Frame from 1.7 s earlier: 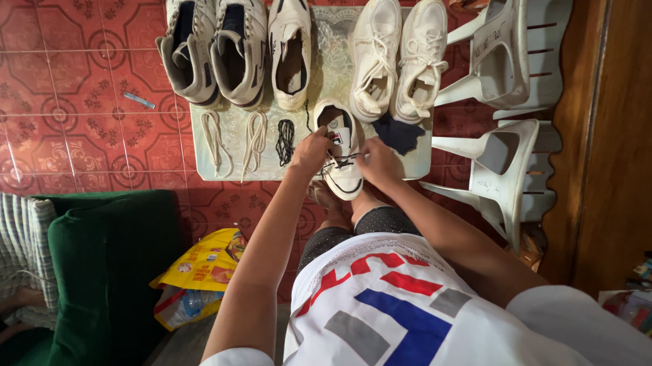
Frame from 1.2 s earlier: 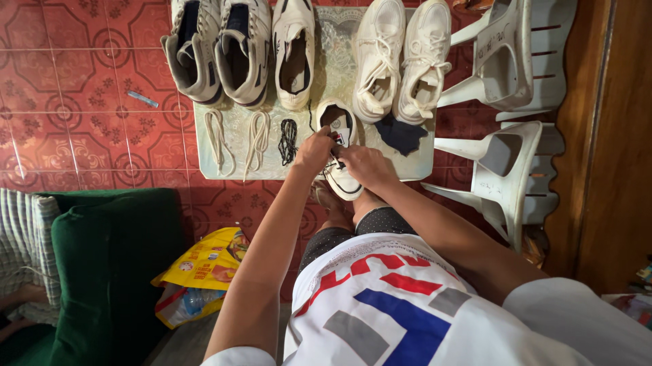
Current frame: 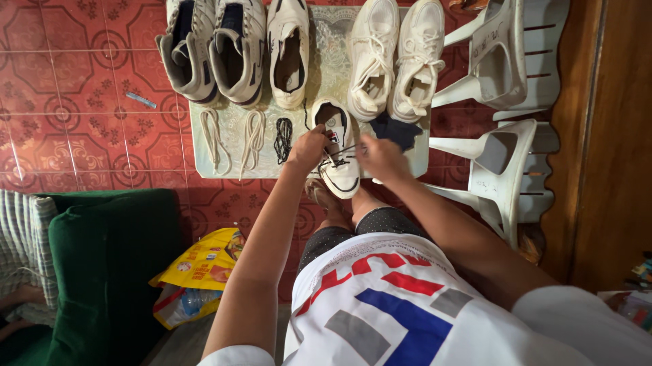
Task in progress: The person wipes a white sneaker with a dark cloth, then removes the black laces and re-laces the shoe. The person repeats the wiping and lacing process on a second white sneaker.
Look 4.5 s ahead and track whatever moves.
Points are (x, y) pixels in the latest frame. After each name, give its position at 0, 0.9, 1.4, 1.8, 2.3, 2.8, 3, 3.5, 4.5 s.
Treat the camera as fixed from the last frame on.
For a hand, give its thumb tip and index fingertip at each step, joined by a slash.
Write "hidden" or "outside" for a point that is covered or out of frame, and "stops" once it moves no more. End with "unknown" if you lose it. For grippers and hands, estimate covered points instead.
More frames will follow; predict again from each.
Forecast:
black shoelace: (340, 155) (338, 156) (355, 156) (352, 156) (346, 160) stops
left hand: (322, 146)/(331, 144) (325, 154)/(332, 144) (323, 153)/(335, 144) (336, 163)/(340, 148) (340, 162)/(349, 150) (331, 152)/(340, 149) (337, 154)/(341, 149) (334, 153)/(342, 148) (331, 152)/(342, 144)
right hand: (359, 149)/(365, 152) (341, 156)/(340, 153) (396, 134)/(399, 135) (363, 156)/(364, 151) (356, 163)/(358, 159) (345, 164)/(347, 161) (356, 156)/(359, 156) (345, 159)/(345, 154) (346, 161)/(345, 158)

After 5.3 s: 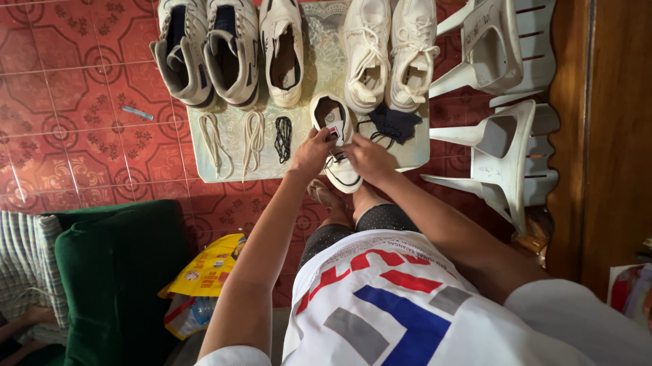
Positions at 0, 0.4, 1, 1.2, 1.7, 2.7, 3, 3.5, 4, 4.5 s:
black shoelace: (340, 155) (345, 152) (344, 154) (341, 155) (358, 138) (346, 155) (345, 154) (338, 160) (346, 155) (328, 163)
left hand: (330, 150)/(337, 142) (330, 150)/(337, 143) (330, 153)/(339, 145) (326, 156)/(339, 147) (327, 162)/(338, 150) (342, 161)/(341, 146) (344, 159)/(341, 147) (327, 168)/(320, 166) (341, 156)/(342, 137) (312, 170)/(307, 168)
right hand: (344, 154)/(344, 152) (356, 147)/(360, 146) (349, 149)/(350, 148) (342, 155)/(344, 154) (341, 153)/(342, 150) (352, 143)/(341, 131) (353, 145)/(344, 143) (355, 145)/(349, 147) stops

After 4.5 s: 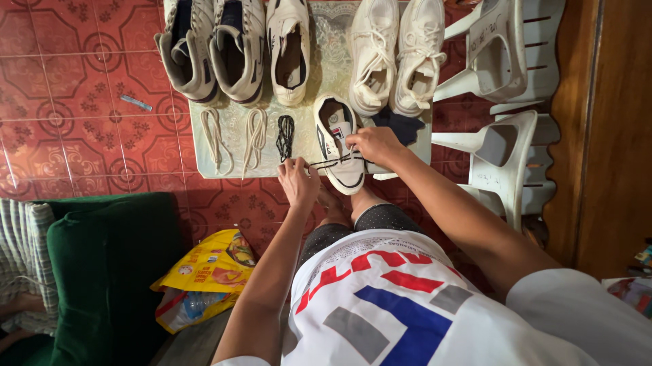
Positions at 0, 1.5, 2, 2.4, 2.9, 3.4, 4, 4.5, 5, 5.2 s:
black shoelace: (329, 163) (328, 165) (315, 153) (323, 163) (304, 167) (351, 152) (367, 149) (359, 145) (358, 139) (359, 137)
left hand: (312, 169)/(307, 166) (293, 164)/(287, 161) (344, 156)/(340, 157) (305, 167)/(302, 170) (341, 163)/(334, 157) (335, 153)/(337, 135) (337, 146)/(336, 142) (335, 148)/(336, 142) stops
right hand: (354, 148)/(350, 147) (356, 148)/(352, 148) (354, 152)/(350, 147) (364, 145)/(351, 148) (354, 151)/(347, 148) (353, 158)/(357, 153) (391, 149)/(398, 149) (369, 151)/(362, 147) (356, 160)/(350, 152) (356, 157)/(353, 151)

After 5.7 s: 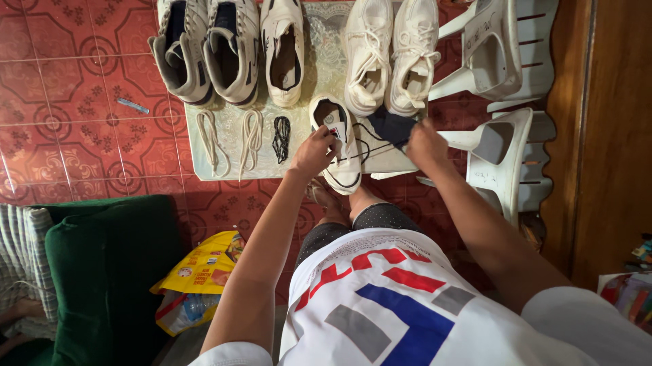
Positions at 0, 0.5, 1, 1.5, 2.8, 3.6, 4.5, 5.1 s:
white sneaker with black trim: (337, 143) (336, 143) (337, 142) (338, 141) (338, 143) (332, 163) stops
black shoelace: (370, 148) (363, 132) (366, 146) (365, 137) (371, 141) (389, 86) (387, 42) outside
left hand: (335, 151)/(334, 145) (333, 152)/(334, 143) (335, 150)/(334, 144) (334, 151)/(335, 145) (336, 151)/(335, 134) (393, 126)/(386, 117) (385, 35)/(404, 33) outside/(353, 15)
right hand: (414, 139)/(414, 133) (355, 161)/(357, 153) (395, 144)/(394, 142) (369, 149)/(364, 144) (388, 150)/(392, 147) (413, 74)/(411, 46) (392, 20)/(399, 31) outside

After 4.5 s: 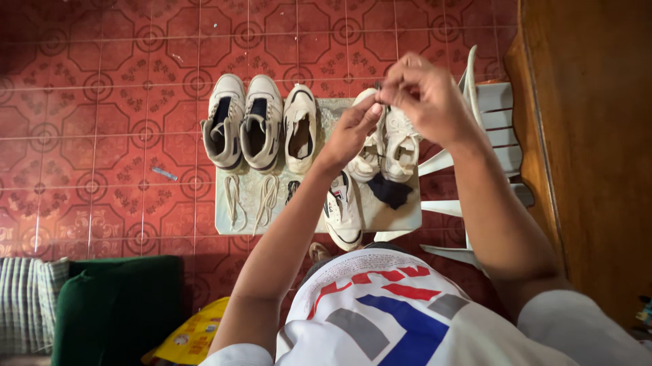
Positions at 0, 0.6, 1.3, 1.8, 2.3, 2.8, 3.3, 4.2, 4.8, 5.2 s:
white sneaker with black trim: (341, 208) (341, 208) (341, 208) (341, 208) (341, 208) (341, 208) (338, 202) (369, 216) (364, 213) (350, 184)
black shoelace: (382, 107) (359, 47) (359, 120) (362, 117) (370, 107) (336, 144) (287, 210) (311, 194) (326, 196) (337, 198)
left hand: (381, 105)/(394, 105) (349, 76)/(359, 91) (321, 127)/(328, 125) (375, 127)/(355, 85) (359, 112)/(364, 126) (316, 123)/(331, 127) (277, 194)/(283, 197) (319, 202)/(310, 192) (338, 211)/(332, 201) (331, 198)/(324, 191)
right hand: (384, 91)/(389, 98) (395, 71)/(384, 60) (376, 103)/(374, 115) (370, 96)/(358, 87) (400, 80)/(394, 82) (349, 171)/(351, 169) (337, 174)/(329, 156) (409, 193)/(403, 188) (412, 235)/(406, 232) (378, 224)/(372, 222)

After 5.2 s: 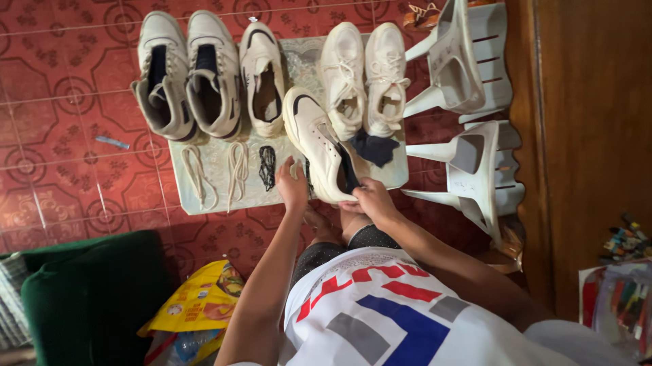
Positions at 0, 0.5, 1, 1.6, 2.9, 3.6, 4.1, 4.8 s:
white sneaker with black trim: (320, 147) (329, 158) (334, 171) (333, 168) (331, 179) (336, 191) (331, 189) (323, 183)
black shoelace: (307, 171) (307, 171) (307, 171) (307, 171) (307, 178) (297, 177) (288, 179) (288, 179)
dark navy cloth: (375, 148) (375, 148) (375, 148) (368, 140) hidden hidden hidden (361, 154)
left hand: (300, 164)/(291, 155) (347, 189)/(354, 186) (359, 196)/(359, 194) (341, 186)/(347, 184) (336, 189)/(328, 190) (342, 201)/(334, 200) (332, 196)/(322, 195) (324, 191)/(327, 195)
right hand: (354, 191)/(348, 188) (363, 200)/(362, 203) (354, 213)/(363, 219) (364, 155)/(360, 151) (303, 162)/(306, 162) (294, 169)/(298, 167) (284, 170)/(273, 164) (375, 161)/(363, 154)

